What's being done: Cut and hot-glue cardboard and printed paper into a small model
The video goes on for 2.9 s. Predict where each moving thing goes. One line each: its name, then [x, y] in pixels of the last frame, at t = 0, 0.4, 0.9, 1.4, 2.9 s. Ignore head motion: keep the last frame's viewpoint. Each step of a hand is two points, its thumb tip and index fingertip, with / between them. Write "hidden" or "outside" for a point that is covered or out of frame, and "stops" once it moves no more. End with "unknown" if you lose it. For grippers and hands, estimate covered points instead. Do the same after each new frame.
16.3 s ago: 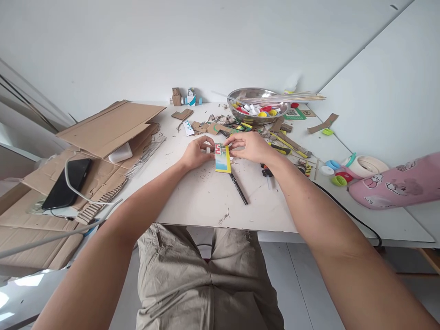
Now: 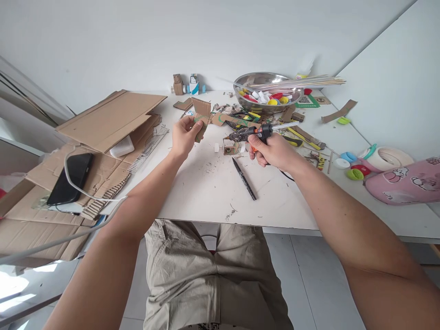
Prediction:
black hot glue gun: [252, 134] [252, 135] [254, 134] [257, 137] [276, 134]
right hand: [238, 134]/[253, 153] [237, 135]/[254, 153] [237, 135]/[254, 154] [238, 138]/[255, 155] [252, 128]/[268, 148]

